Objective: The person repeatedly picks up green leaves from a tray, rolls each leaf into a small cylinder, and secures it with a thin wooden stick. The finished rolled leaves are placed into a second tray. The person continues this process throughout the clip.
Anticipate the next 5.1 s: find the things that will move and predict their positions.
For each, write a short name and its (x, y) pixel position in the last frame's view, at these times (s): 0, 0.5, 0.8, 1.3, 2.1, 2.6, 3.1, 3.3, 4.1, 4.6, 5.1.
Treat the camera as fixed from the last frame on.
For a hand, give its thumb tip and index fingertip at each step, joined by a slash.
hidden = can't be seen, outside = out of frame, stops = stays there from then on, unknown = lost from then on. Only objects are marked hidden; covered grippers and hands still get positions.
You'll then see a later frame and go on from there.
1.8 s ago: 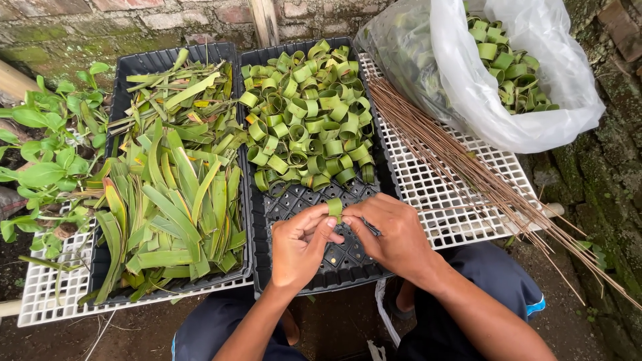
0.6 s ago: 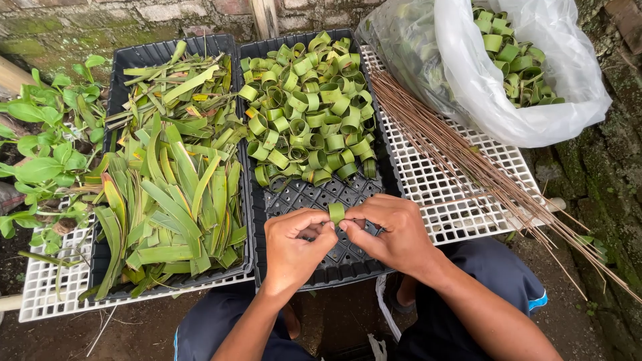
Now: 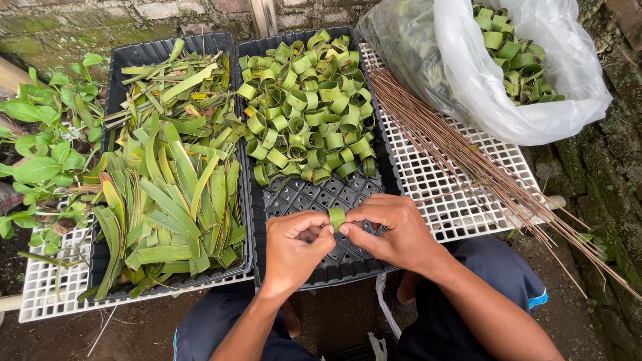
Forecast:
rolled green leaf ring: (337, 217) (335, 214) (337, 211) (340, 214) (340, 215) (338, 209) (326, 203) (321, 195) (326, 201) (312, 196) (350, 219)
thin wooden stick: (419, 201) (421, 199) (423, 202) (432, 202) (425, 201) (427, 214) (421, 222) (447, 268) (468, 270) (471, 251) (510, 262)
left hand: (329, 226)/(336, 225) (326, 223)/(334, 226) (326, 217)/(338, 220) (332, 225)/(346, 214) (330, 228)/(346, 216) (333, 225)/(341, 209) (324, 215)/(329, 206) (319, 206)/(321, 206) (322, 212)/(332, 203) (314, 207)/(318, 196) (350, 229)/(353, 221)
right hand: (341, 225)/(334, 225) (351, 214)/(343, 220) (348, 212)/(343, 218) (348, 214)/(347, 221) (349, 216)/(349, 220) (348, 215)/(346, 216) (352, 211)/(344, 211) (345, 219)/(338, 220) (351, 218)/(348, 216) (367, 199)/(365, 210) (347, 238)/(343, 206)

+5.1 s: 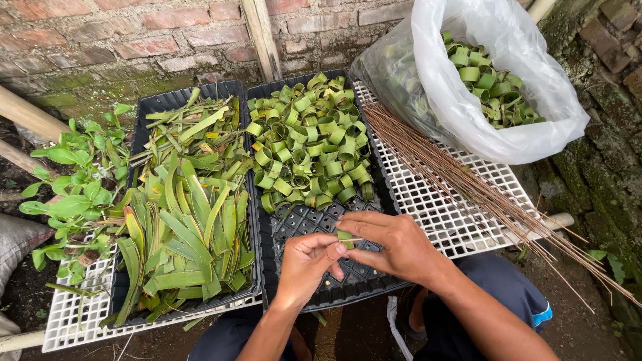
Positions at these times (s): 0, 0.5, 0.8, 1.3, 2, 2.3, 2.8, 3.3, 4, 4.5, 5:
thin wooden stick: (426, 244) (422, 230) (410, 235) (381, 228) (335, 263) (310, 276) stops
green leaf strip: hidden hidden hidden hidden hidden hidden hidden hidden (172, 241) (193, 236) (179, 249)
flat green leaf piece: hidden hidden hidden hidden hidden hidden (165, 232) (194, 240) stops
left hand: (346, 248)/(349, 241) (344, 246)/(347, 243) (281, 203)/(285, 202) (193, 202)/(194, 188) (189, 244)/(185, 251) (167, 225)/(163, 223) (145, 224)/(132, 213) (158, 245)/(157, 238) (135, 225)/(97, 219) (163, 228)/(120, 202) (147, 231)/(68, 216)
right hand: (343, 256)/(337, 226) (345, 247)/(340, 228) (353, 241)/(347, 216) (358, 227)/(350, 219) (330, 257)/(323, 243) (326, 261)/(321, 246) (330, 260)/(325, 245) (330, 260)/(324, 246) (329, 264)/(324, 249) (328, 264)/(324, 249) (326, 263)/(320, 246)

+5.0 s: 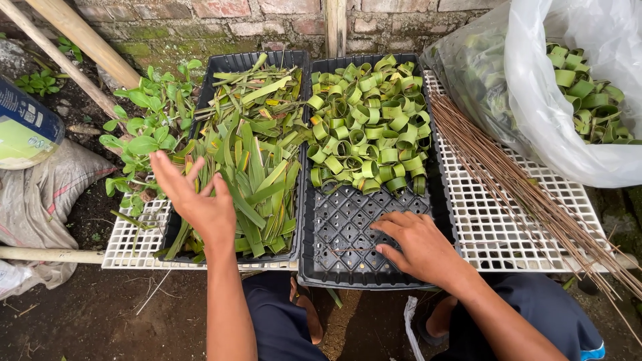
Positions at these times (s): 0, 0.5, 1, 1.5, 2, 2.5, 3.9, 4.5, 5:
thin wooden stick: (379, 251) (379, 251) (379, 251) (379, 251) (379, 251) (379, 251) hidden (424, 253) (447, 208)
green leaf strip: (242, 203) (355, 253) (379, 256) (258, 186) (309, 206) (369, 214) (376, 226) (337, 192) (356, 185)
left hand: (215, 180)/(157, 151) (343, 212)/(314, 170) (379, 226)/(380, 227) (243, 173)/(243, 173) (297, 184)/(296, 181) (363, 215)/(365, 203) (363, 219)/(371, 210) (340, 202)/(346, 197) (356, 196)/(362, 190)
right hand: (378, 247)/(373, 229) (361, 258)/(356, 234) (385, 230)/(383, 232) (417, 251)/(418, 256) (350, 245)/(340, 216) (376, 236)/(365, 233) (388, 234)/(409, 230) (358, 259)/(356, 253) (398, 206)/(395, 202)

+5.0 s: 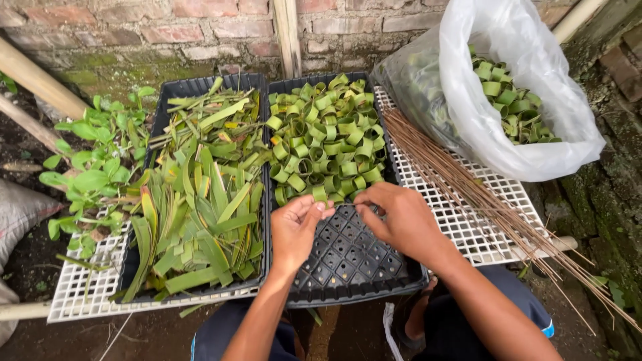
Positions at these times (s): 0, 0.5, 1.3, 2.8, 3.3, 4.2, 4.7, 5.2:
thin wooden stick: (396, 206) (407, 221) (402, 225) (422, 227) (425, 220) (426, 217) (427, 217) (422, 227)
green leaf strip: (320, 195) (339, 216) (343, 222) (341, 223) (346, 220) (349, 222) (351, 224) (350, 233)
left hand: (320, 206)/(326, 199) (344, 224)/(349, 216) (341, 229)/(348, 223) (339, 231)/(346, 221) (342, 232)/(343, 224) (346, 232)/(350, 224) (347, 235)/(354, 233) (350, 243)/(355, 246)
right hand: (359, 210)/(356, 207) (357, 229)/(352, 227) (354, 231)/(355, 234) (350, 234)/(348, 230) (355, 233)/(353, 229) (355, 231)/(353, 225) (353, 234)/(353, 229) (351, 245)/(350, 241)

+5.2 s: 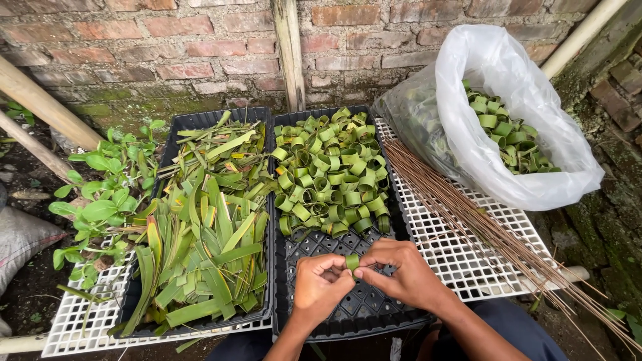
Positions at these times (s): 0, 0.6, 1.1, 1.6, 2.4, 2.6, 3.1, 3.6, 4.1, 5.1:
thin wooden stick: (421, 257) (427, 256) (426, 251) (428, 252) (426, 254) (429, 254) (431, 257) (422, 272) (423, 279) (434, 272)
green leaf strip: (352, 262) (357, 261) (356, 259) (349, 255) (353, 257) (352, 257) (348, 258) (336, 251) (333, 243) (364, 268)
left hand: (352, 271)/(357, 275) (355, 271)/(364, 262) (353, 268)/(363, 261) (352, 268)/(358, 250) (350, 268)/(365, 252) (351, 269)/(364, 252) (353, 268)/(362, 261) (336, 258)/(339, 249) (334, 252)/(334, 242) (362, 278)/(366, 271)
right hand: (353, 274)/(352, 270) (358, 273)/(358, 271) (357, 273)/(361, 269) (361, 264)/(359, 261) (361, 264)/(360, 263) (361, 264)/(360, 264) (355, 269)/(354, 265) (362, 262)/(354, 263) (364, 260)/(356, 257) (361, 285)/(360, 259)

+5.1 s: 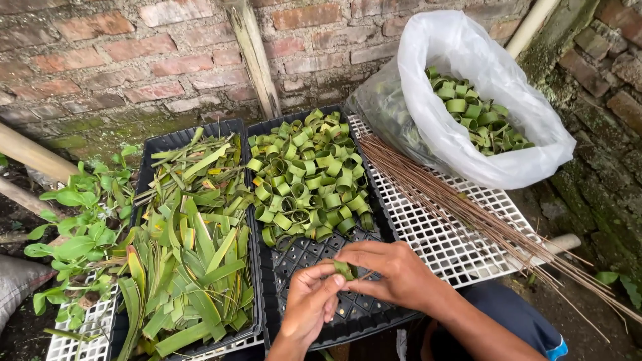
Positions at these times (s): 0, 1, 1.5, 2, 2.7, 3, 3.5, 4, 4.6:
thin wooden stick: (406, 266) (396, 260) (398, 258) (343, 269) (328, 286) stops
green leaf strip: (343, 270) (330, 247) hidden hidden hidden hidden hidden hidden hidden
left hand: (344, 279)/(348, 271) (326, 255)/(332, 254) (302, 235)/(311, 229) (223, 280)/(222, 263) (202, 286)/(195, 305) (177, 257)/(175, 255) (129, 278)/(125, 272) (155, 291)/(157, 293) (103, 286)/(94, 287)
right hand: (339, 288)/(334, 262) (336, 278)/(332, 237) (338, 259)/(340, 250) (354, 269)/(349, 265) (344, 283)/(341, 268) (338, 281)/(335, 271) (350, 272)/(345, 263) (344, 272)/(340, 265) (342, 272)/(338, 263)

